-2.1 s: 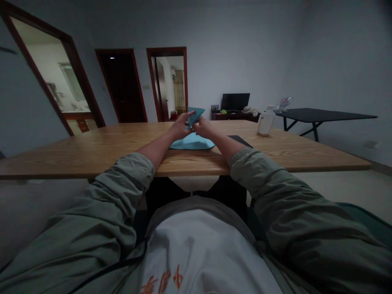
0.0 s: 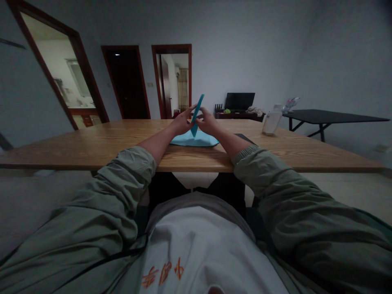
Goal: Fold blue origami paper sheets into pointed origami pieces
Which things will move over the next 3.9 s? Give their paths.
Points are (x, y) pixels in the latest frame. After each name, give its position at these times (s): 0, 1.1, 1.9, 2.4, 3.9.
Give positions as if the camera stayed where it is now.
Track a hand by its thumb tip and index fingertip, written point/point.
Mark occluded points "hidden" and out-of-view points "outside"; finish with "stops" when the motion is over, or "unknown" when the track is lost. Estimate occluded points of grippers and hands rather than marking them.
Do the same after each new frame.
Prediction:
folded light blue origami piece: (197, 115) (196, 117) (189, 116) (188, 120) (196, 110)
left hand: (196, 124)/(198, 105) (187, 113)/(192, 110) (186, 118)/(181, 102) (188, 116)/(186, 107) (192, 113)/(189, 108)
right hand: (195, 120)/(194, 109) (203, 115)/(197, 109) (196, 122)/(197, 107) (193, 126)/(187, 119) (200, 116)/(201, 116)

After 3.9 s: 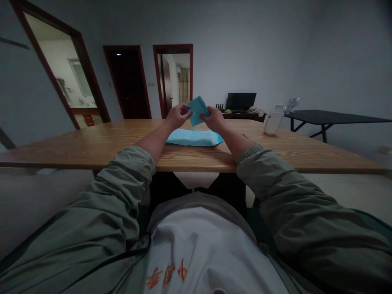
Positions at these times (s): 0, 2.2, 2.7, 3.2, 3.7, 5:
folded light blue origami piece: (198, 110) (198, 117) (190, 113) (195, 110) (195, 119) (192, 112)
right hand: (201, 116)/(202, 116) (195, 121)/(196, 111) (194, 124)/(193, 106) (194, 118)/(192, 105) (197, 117)/(197, 110) (193, 117)/(195, 106)

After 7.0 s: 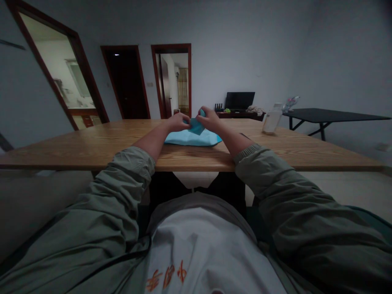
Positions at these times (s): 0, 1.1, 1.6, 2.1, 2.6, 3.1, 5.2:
folded light blue origami piece: (197, 124) (194, 127) (193, 133) (192, 136) (192, 135) (192, 135) (193, 118)
left hand: (191, 128)/(191, 127) (187, 127)/(187, 127) (188, 130)/(190, 129) (186, 134)/(187, 134) (186, 136)/(185, 136) (188, 135)/(187, 135) (179, 141)/(177, 134)
right hand: (197, 117)/(198, 116) (197, 122)/(198, 119) (197, 129)/(195, 127) (200, 133)/(199, 133) (199, 137)/(200, 136) (197, 139)/(199, 137) (201, 120)/(200, 120)

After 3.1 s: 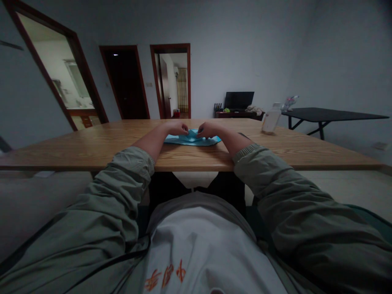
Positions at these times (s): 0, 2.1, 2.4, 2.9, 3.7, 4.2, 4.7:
folded light blue origami piece: (192, 135) (192, 118) (192, 118) (191, 119) (191, 124) (192, 130) (192, 135)
left hand: (187, 135)/(187, 135) (178, 141)/(176, 134) (180, 142)/(180, 135) (183, 142)/(185, 133) (183, 137)/(184, 131) (188, 128)/(186, 126) (190, 129)/(188, 129)
right hand: (196, 139)/(198, 137) (200, 120)/(199, 120) (200, 120)/(199, 120) (200, 122)/(199, 121) (199, 125)/(199, 124) (199, 129)/(198, 129) (198, 133)/(197, 131)

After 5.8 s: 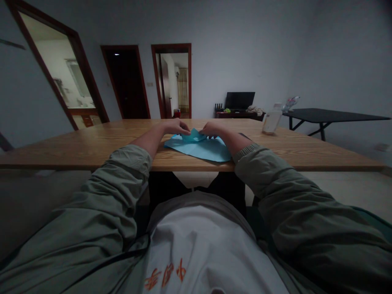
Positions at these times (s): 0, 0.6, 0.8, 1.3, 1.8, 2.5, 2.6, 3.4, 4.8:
folded light blue origami piece: (194, 136) (194, 135) (193, 136) (193, 135) (192, 129) (164, 127) (165, 127) (168, 131) (168, 131)
light blue paper sheet: (199, 148) (199, 148) (199, 148) (199, 148) (199, 148) (198, 146) (198, 146) (197, 148) (191, 124)
left hand: (190, 135)/(189, 134) (185, 135)/(186, 129) (186, 136)/(188, 125) (186, 137)/(188, 131) (184, 132)/(182, 129) (162, 132)/(163, 128) (162, 134)/(162, 129) (186, 126)/(183, 121) (177, 114)/(177, 112)
right hand: (199, 134)/(203, 137) (199, 137)/(203, 138) (200, 141)/(202, 139) (199, 136)/(201, 137) (197, 128)/(199, 117) (197, 141)/(197, 135) (198, 141)/(198, 135) (201, 134)/(200, 125) (207, 105)/(210, 101)

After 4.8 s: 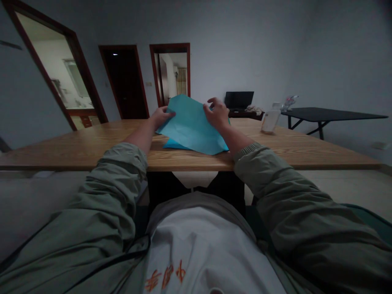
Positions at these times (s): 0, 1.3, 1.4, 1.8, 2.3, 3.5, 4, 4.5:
light blue paper sheet: (190, 124) (184, 111) (180, 110) (186, 111) (188, 111) (189, 116) (189, 120) (189, 121)
left hand: (176, 114)/(176, 112) (173, 103)/(172, 103) (176, 104)/(176, 103) (182, 104)/(184, 101) (178, 99)/(186, 101) (186, 114)/(185, 110) (186, 120)/(185, 116) (185, 120)/(185, 118)
right hand: (205, 105)/(209, 101) (193, 112)/(197, 104) (191, 113)/(191, 111) (191, 115)/(196, 106) (197, 112)/(198, 111) (194, 116)/(193, 112) (192, 118)/(193, 119) (192, 118)/(193, 120)

